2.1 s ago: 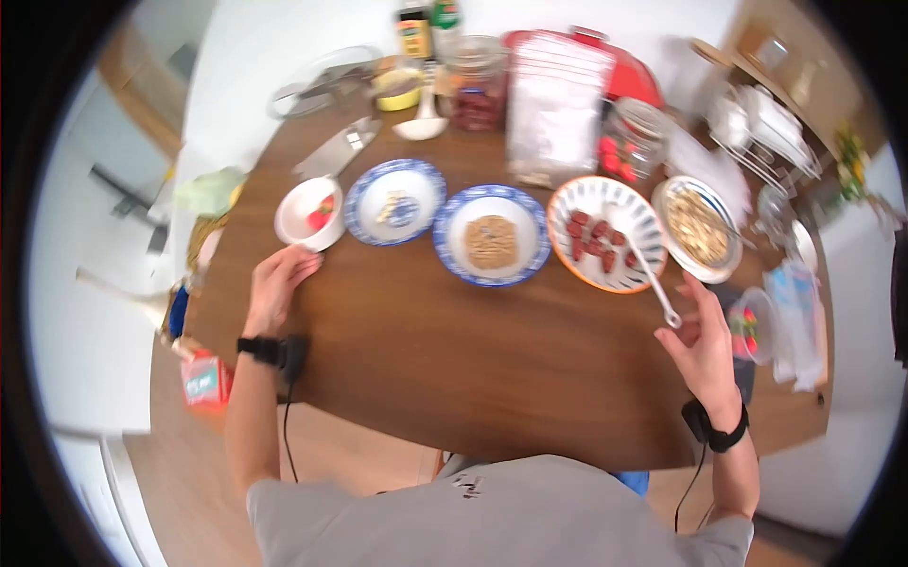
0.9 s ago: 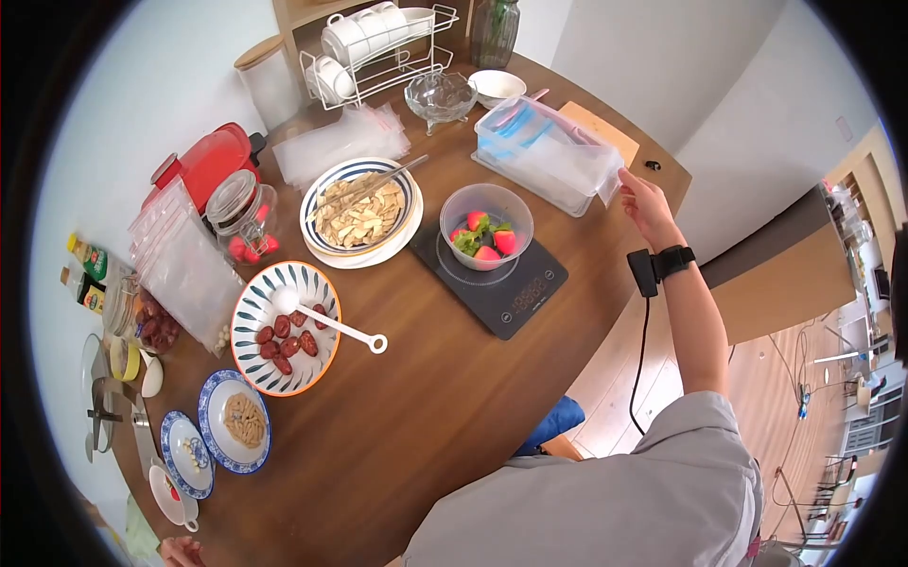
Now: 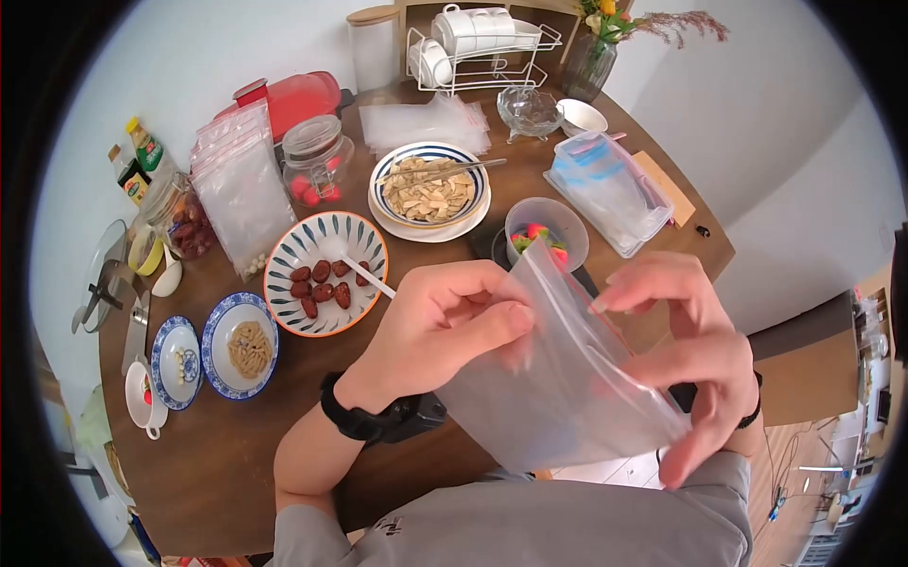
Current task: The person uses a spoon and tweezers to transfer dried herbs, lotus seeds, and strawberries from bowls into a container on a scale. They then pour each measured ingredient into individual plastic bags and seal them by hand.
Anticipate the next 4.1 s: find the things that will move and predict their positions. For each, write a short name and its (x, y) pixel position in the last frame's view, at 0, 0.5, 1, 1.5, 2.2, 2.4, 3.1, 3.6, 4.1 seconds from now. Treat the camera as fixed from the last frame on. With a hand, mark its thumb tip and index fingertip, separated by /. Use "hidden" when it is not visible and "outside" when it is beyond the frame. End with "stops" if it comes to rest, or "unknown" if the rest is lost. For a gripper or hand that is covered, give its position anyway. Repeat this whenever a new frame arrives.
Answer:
clear zip bag: (556, 376) (537, 385) (514, 397) (525, 371) (510, 349) (511, 346) (509, 344) (510, 336) (501, 293)
round clear plastic container: (546, 234) (546, 234) (546, 234) (546, 234) (581, 221) (560, 244) (546, 237) (559, 225) (553, 231)
bunch of strawberries: (539, 241) (539, 241) (539, 241) (539, 241) (573, 227) (559, 244) (540, 259) (492, 342) (484, 296)
left hand: (526, 323)/(535, 312) (513, 401)/(552, 252) (514, 459)/(585, 294) (548, 422)/(559, 295) (549, 352)/(526, 288) (554, 338)/(542, 284) (549, 327)/(531, 253) (544, 335)/(518, 251) (547, 355)/(481, 204)
right hand: (647, 480)/(622, 396) (579, 390)/(583, 374) (549, 408)/(574, 387) (649, 256)/(647, 250) (631, 228)/(633, 254) (619, 256)/(626, 276) (605, 284)/(626, 293) (621, 264)/(643, 276) (595, 238)/(593, 256)

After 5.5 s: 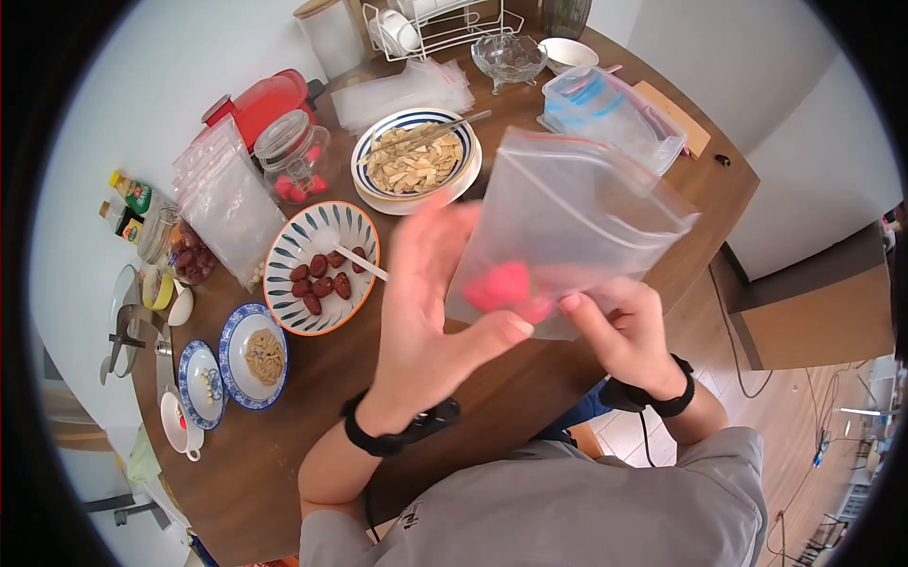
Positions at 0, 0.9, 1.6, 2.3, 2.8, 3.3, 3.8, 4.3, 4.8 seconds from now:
clear zip bag: (565, 234) (517, 245) (524, 283) (518, 333) (528, 348) (523, 386) (539, 432) (473, 466) (354, 475)
bunch of strawberries: (508, 291) (502, 319) (503, 350) (489, 374) hidden hidden hidden hidden (315, 449)
left hand: (534, 324)/(446, 202) (465, 252)/(499, 249) (510, 300)/(524, 292) (504, 318)/(514, 309) (503, 335)/(510, 329) (516, 373)/(528, 369) (493, 432)/(498, 413) (464, 502)/(468, 477) (310, 521)/(316, 495)
right hand: (561, 304)/(551, 294) (557, 297)/(546, 292) (559, 305)/(560, 292) (568, 320)/(570, 322) (564, 344)/(580, 352) (559, 386)/(583, 381) (550, 436)/(583, 413) (516, 509)/(562, 470) (439, 484)/(493, 460)

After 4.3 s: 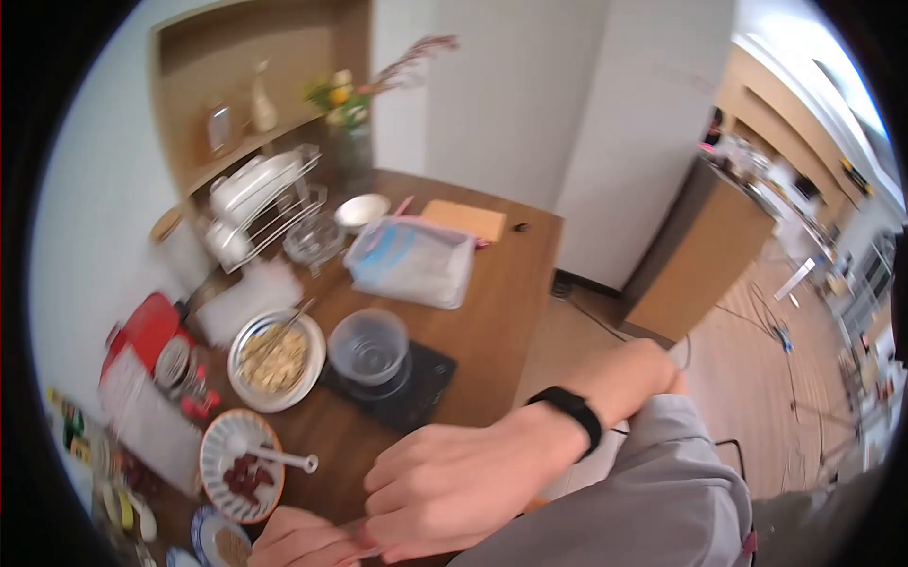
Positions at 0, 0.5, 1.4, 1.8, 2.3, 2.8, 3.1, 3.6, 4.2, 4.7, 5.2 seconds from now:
clear zip bag: (355, 536) (301, 565) (113, 474) (147, 450) (163, 445) (161, 439) (155, 434) (167, 443) (161, 447) (154, 494) outside
bunch of strawberries: hidden (280, 561) (145, 497) (167, 478) (183, 474) (185, 476) (186, 476) (188, 478) (185, 481) (171, 506) (219, 515)
left hand: (356, 555)/(358, 544) outside unknown
right hand: (402, 556)/(417, 524) (349, 556)/(356, 526) (402, 504)/(415, 470) (429, 487)/(445, 462) (426, 473)/(436, 453) (424, 474)/(434, 454) (428, 480)/(437, 461) (424, 489)/(434, 473) (421, 535)/(437, 512) (415, 558)/(425, 538) outside/(384, 563)

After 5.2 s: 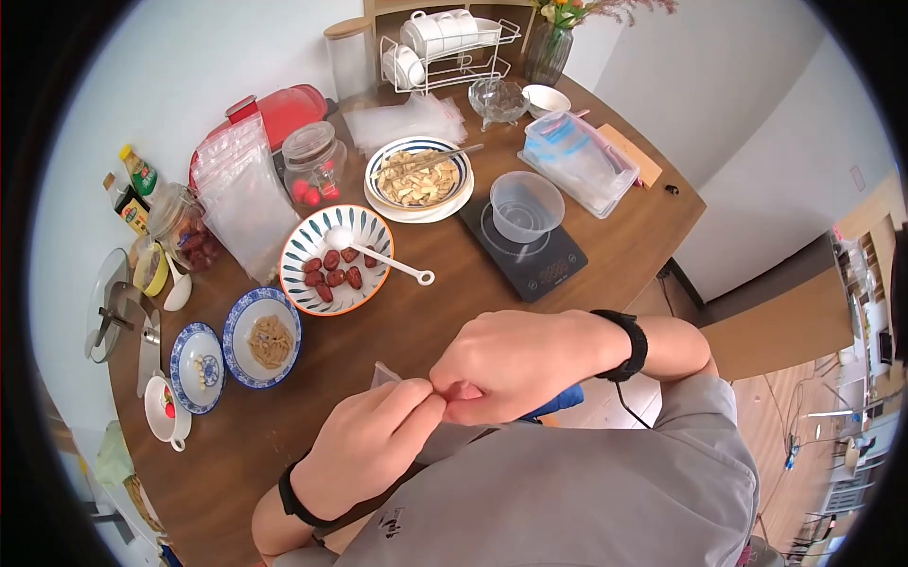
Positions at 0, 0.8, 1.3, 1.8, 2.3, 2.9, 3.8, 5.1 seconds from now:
clear zip bag: (426, 422) (358, 326) (307, 313) (303, 323) (314, 333) (350, 329) (317, 461) (251, 407)
bunch of strawberries: (302, 288) (373, 325) (319, 328) (336, 339) (353, 337) (413, 312) (335, 441) (263, 423)
left hand: (424, 424)/(433, 405) (383, 391)/(376, 393) (318, 366)/(329, 375) (312, 384)/(321, 387) (328, 404)/(336, 403) (309, 388)/(306, 378) (333, 510)/(264, 501) (281, 476)/(221, 414)
right hand: (458, 411)/(480, 398) (378, 415)/(400, 395) (331, 406)/(361, 370) (334, 414)/(373, 378) (340, 422)/(385, 387) (390, 347)/(443, 320) (390, 460)/(398, 417) (347, 451)/(333, 382)

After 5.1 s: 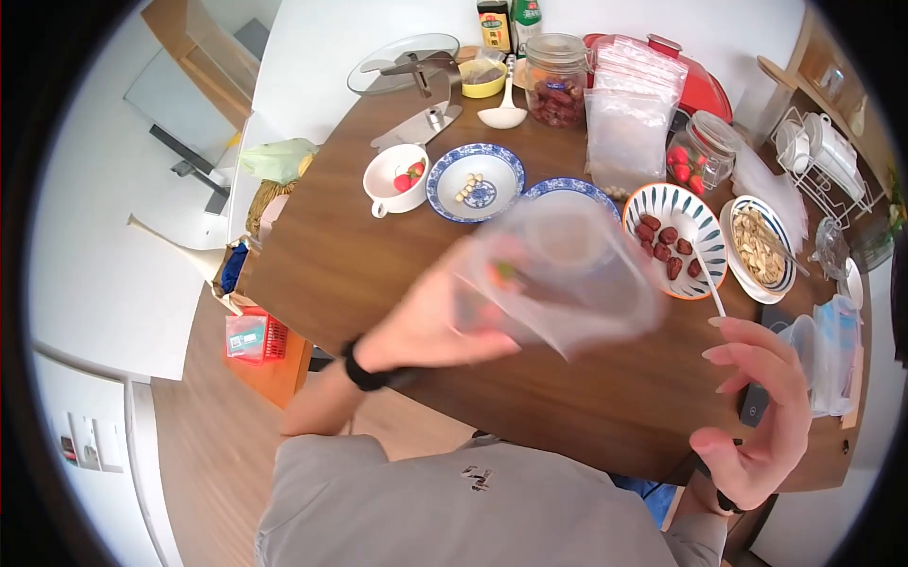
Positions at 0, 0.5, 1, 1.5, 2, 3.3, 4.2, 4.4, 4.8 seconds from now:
clear zip bag: (556, 276) (344, 160) (368, 156) (352, 125) (346, 136) (682, 373) (687, 381) (693, 390) (709, 372)
bunch of strawberries: (499, 283) (311, 170) (384, 174) (398, 176) stops
left hand: (503, 349)/(514, 248) (305, 192)/(315, 139) (307, 149)/(344, 116) (285, 122)/(329, 87) (285, 159)/(316, 106) (648, 328)/(659, 315) (638, 333)/(647, 340) (635, 313)/(644, 328) (626, 392)/(610, 419)
right hand: (688, 427)/(730, 368) (661, 412)/(697, 360) (655, 414)/(691, 363) (653, 414)/(687, 362) (655, 405)/(685, 360) (719, 426)/(721, 424) (722, 444)/(719, 449) (727, 445)/(724, 450) (734, 444)/(730, 448)

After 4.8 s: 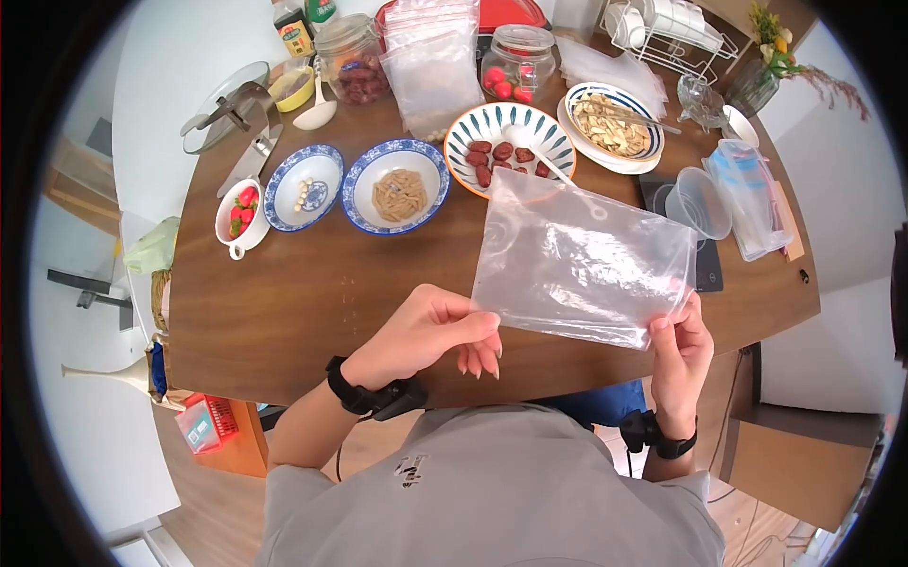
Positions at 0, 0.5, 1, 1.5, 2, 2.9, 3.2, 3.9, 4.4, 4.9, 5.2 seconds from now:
clear zip bag: (585, 259) (555, 299) (568, 290) (546, 297) (557, 291) stops
zip bag with lotus seeds: (433, 88) (433, 88) (433, 88) (433, 88) (433, 88) (432, 20) (435, 276) (457, 348) (446, 331) (462, 348) (459, 330)
left hand: (494, 315)/(495, 348) (484, 342)/(487, 317) (514, 348)/(510, 276) (506, 343)/(507, 273) (430, 94)/(424, 73) (391, 3)/outside (404, 256)/(414, 243) (456, 346)/(447, 326) (472, 352)/(470, 371) (468, 345)/(460, 373) (472, 345)/(467, 371)
right hand: (655, 318)/(653, 325) (622, 316)/(625, 319) (534, 335)/(522, 278) (578, 320)/(587, 255) (581, 352)/(579, 326) (583, 362)/(580, 349) (550, 339)/(563, 290) (511, 372)/(529, 371) (472, 381)/(488, 383) (484, 370)/(478, 382) (478, 373)/(475, 380)

